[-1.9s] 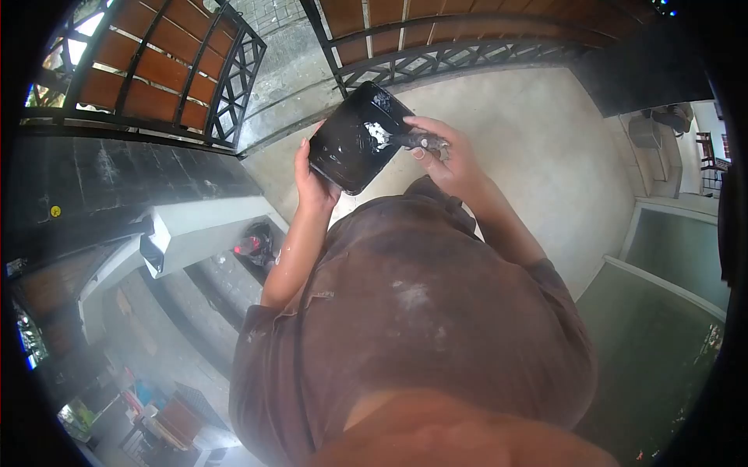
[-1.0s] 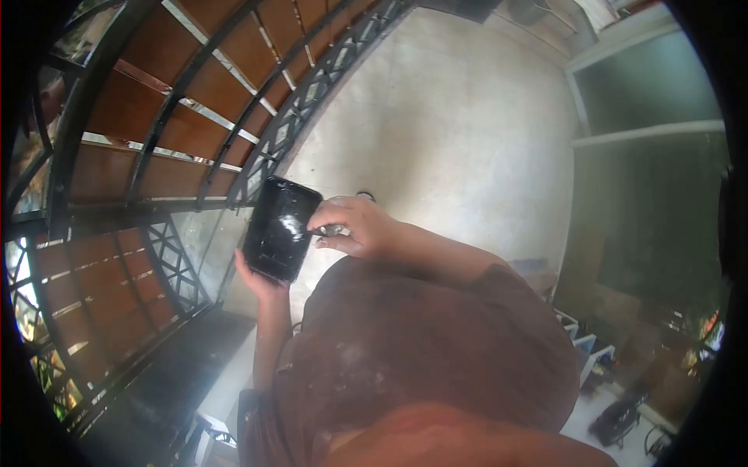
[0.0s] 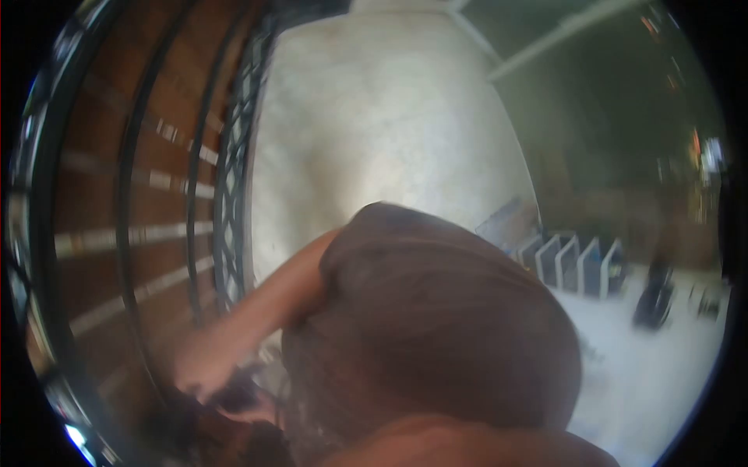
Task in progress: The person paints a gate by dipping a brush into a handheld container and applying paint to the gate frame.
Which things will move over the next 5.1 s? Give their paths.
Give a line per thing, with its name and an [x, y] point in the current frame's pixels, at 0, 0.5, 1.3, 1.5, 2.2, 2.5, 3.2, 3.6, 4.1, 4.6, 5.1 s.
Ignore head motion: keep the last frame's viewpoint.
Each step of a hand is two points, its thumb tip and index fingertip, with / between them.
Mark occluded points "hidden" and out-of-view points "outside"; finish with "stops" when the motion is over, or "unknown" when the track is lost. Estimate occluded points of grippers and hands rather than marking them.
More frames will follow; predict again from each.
black plastic paint container: [233, 340] [214, 341] [192, 335] [193, 351] [206, 389] [214, 389] [223, 383] [234, 392] [254, 383] [238, 393] [218, 415]
black-handled paintbrush: [220, 334] [190, 329] [189, 306] [190, 326] [202, 367] [212, 368] [219, 360] [227, 380] [245, 381] [232, 393] [206, 421]
left hand: [232, 390]/[217, 381] [204, 374]/[200, 345] [182, 367]/[180, 336] [186, 380]/[183, 352] [200, 413]/[194, 388] [207, 416]/[205, 390] [216, 412]/[211, 389] [233, 437]/[227, 393] [254, 430]/[242, 389] [235, 429]/[225, 401] [211, 437]/[205, 415]
right hand: [209, 402]/[198, 389] [205, 340]/[180, 320] [148, 328]/[129, 272] [110, 405]/[126, 423] outside [171, 301]/[166, 305] [224, 378]/[192, 348] [236, 373]/[215, 364] [251, 376]/[241, 369] [240, 390]/[232, 384] [213, 424]/[208, 417]

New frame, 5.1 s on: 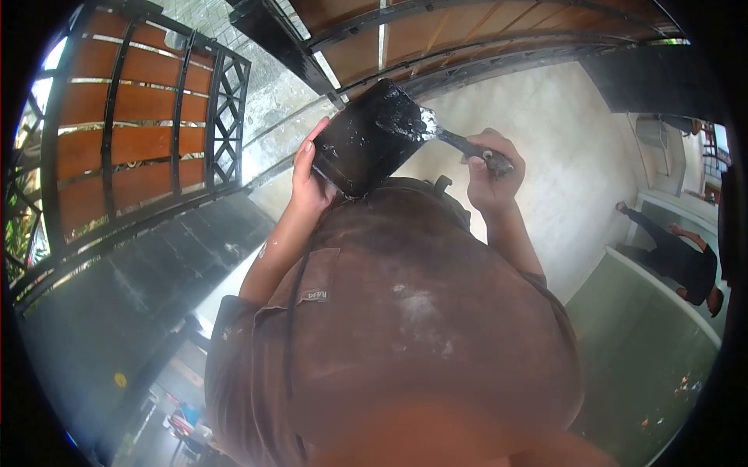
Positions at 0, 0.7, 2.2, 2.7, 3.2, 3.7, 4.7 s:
black plastic paint container: [366, 140] [317, 138] [322, 124] [285, 139] [282, 142] [281, 139] hidden
black-handled paintbrush: [444, 134] [392, 122] [385, 117] [351, 70] [346, 66] [346, 65] [365, 59]
left hand: [304, 140]/[327, 118] [264, 119]/[296, 107] [269, 115]/[295, 105] [235, 134]/[258, 122] stops
right hand: [469, 153]/[472, 140] [418, 161]/[426, 138] [392, 147]/[408, 133] [347, 94]/[365, 76] [346, 91]/[359, 74] [349, 91]/[358, 75] [369, 81]/[381, 70]

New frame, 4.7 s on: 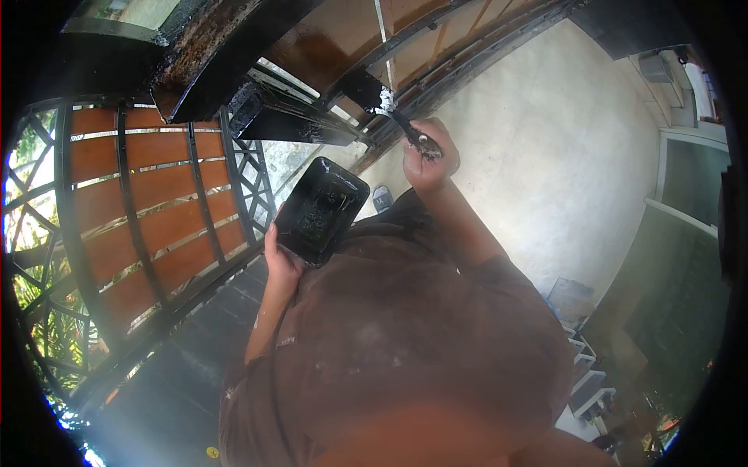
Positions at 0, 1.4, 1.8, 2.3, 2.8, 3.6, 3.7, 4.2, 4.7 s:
black plastic paint container: hidden [311, 209] [308, 209] [317, 205] [337, 205] [349, 200] [352, 199] [362, 194] [387, 183]
black-handled paintbrush: [393, 112] [429, 78] [448, 62] [473, 46] [499, 31] [520, 12] [524, 11] [542, 1] [557, 0]
right hand: [403, 136]/[416, 123] [432, 96]/[447, 89] [451, 80]/[466, 76] [478, 64]/[490, 61] [503, 46]/[515, 42] [523, 25]/[535, 20] [525, 24]/[536, 18] [543, 12]/[551, 9] [560, 10]/[567, 7]

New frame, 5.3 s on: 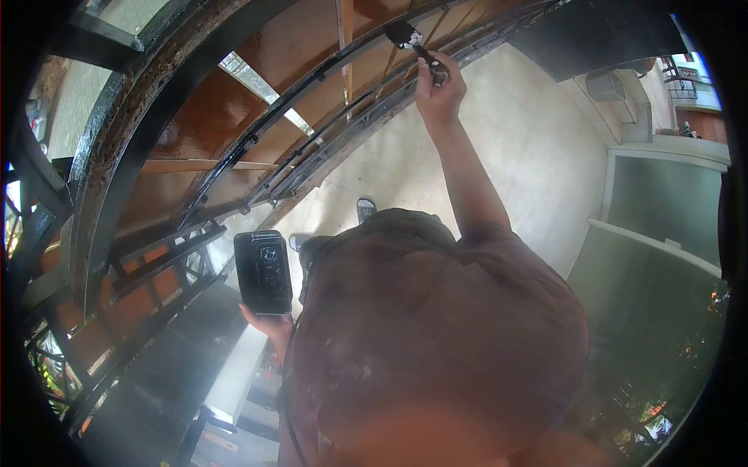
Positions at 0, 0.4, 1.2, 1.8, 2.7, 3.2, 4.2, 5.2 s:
black plastic paint container: [263, 272] [270, 264] [275, 260] [277, 259] [272, 267] [269, 272] [251, 298] [223, 320]
black-handled paintbrush: [420, 49] [410, 53] [382, 71] [362, 84] [328, 107] [303, 124] [261, 163] [217, 203]
left hand: [238, 305]/[249, 280] [243, 294]/[257, 271] [247, 289]/[260, 264] [248, 287]/[261, 263] [243, 296]/[256, 273] [243, 301]/[254, 277] [229, 325]/[237, 303] [204, 342]/[214, 323]
right hand: [420, 63]/[432, 56] [410, 67]/[420, 61] [386, 86]/[396, 76] unknown

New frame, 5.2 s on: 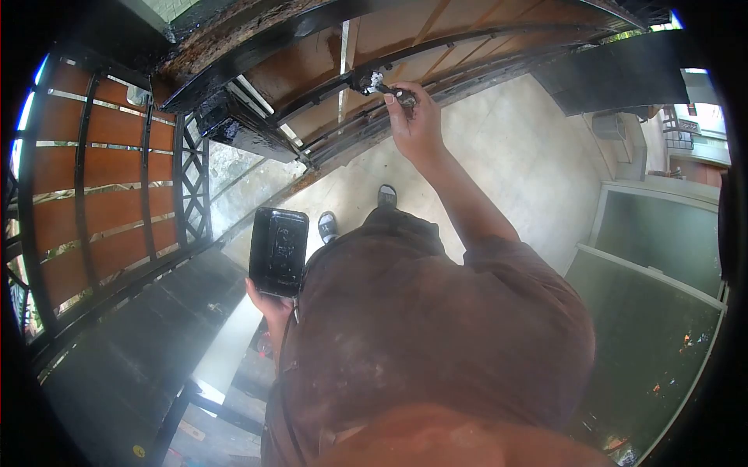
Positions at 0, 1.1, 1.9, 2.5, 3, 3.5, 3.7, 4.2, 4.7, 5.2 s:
black plastic paint container: [278, 251] [264, 254] [257, 265] [253, 264] [258, 260] [262, 257] [264, 254] [264, 261] [268, 258] [269, 255]
black-handled paintbrush: [382, 88] [334, 113] [303, 132] [300, 133] [318, 122] [359, 133] [359, 132] [325, 130] [334, 121] [363, 108]
left hand: [244, 277]/[262, 255] [232, 281]/[248, 258] [227, 290]/[243, 268] [223, 288]/[237, 268] [226, 286]/[241, 262] [227, 281]/[243, 257] [227, 279]/[244, 255] [230, 286]/[246, 263] [233, 283]/[249, 260] [232, 277]/[251, 255]
right hand: [386, 97]/[396, 88] [337, 125]/[347, 113] [310, 144]/[318, 132] [312, 139]/[319, 129] [347, 113]/[342, 111] [396, 130]/[388, 125] [396, 135]/[388, 129] [350, 132]/[349, 124] [357, 124]/[357, 116] [387, 112]/[387, 107]

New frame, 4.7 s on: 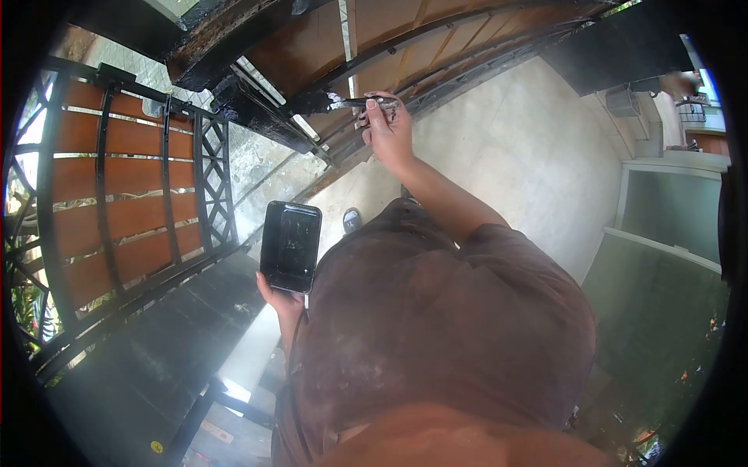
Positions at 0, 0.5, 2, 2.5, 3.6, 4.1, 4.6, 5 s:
black plastic paint container: [290, 246] [290, 242] [298, 231] [373, 202] [559, 186] [576, 121] [600, 97] [606, 102]
black-handled paintbrush: [345, 102] [373, 88] [437, 73] [456, 154] [578, 184] [592, 124] [613, 100] [615, 99]
left hand: [255, 272]/[270, 249] [253, 266]/[272, 244] [257, 251]/[276, 229] [325, 199]/[347, 185] [522, 160]/[538, 166] [553, 84]/[551, 84] [707, 147]/[711, 136] [708, 159]/[701, 130]
right hand: [368, 102]/[368, 96] [396, 89]/[396, 85] [466, 81]/[459, 80] [503, 162]/[486, 154] [607, 189]/[562, 155] [614, 131]/[579, 109] [634, 107]/[603, 89] [632, 103]/[607, 90]

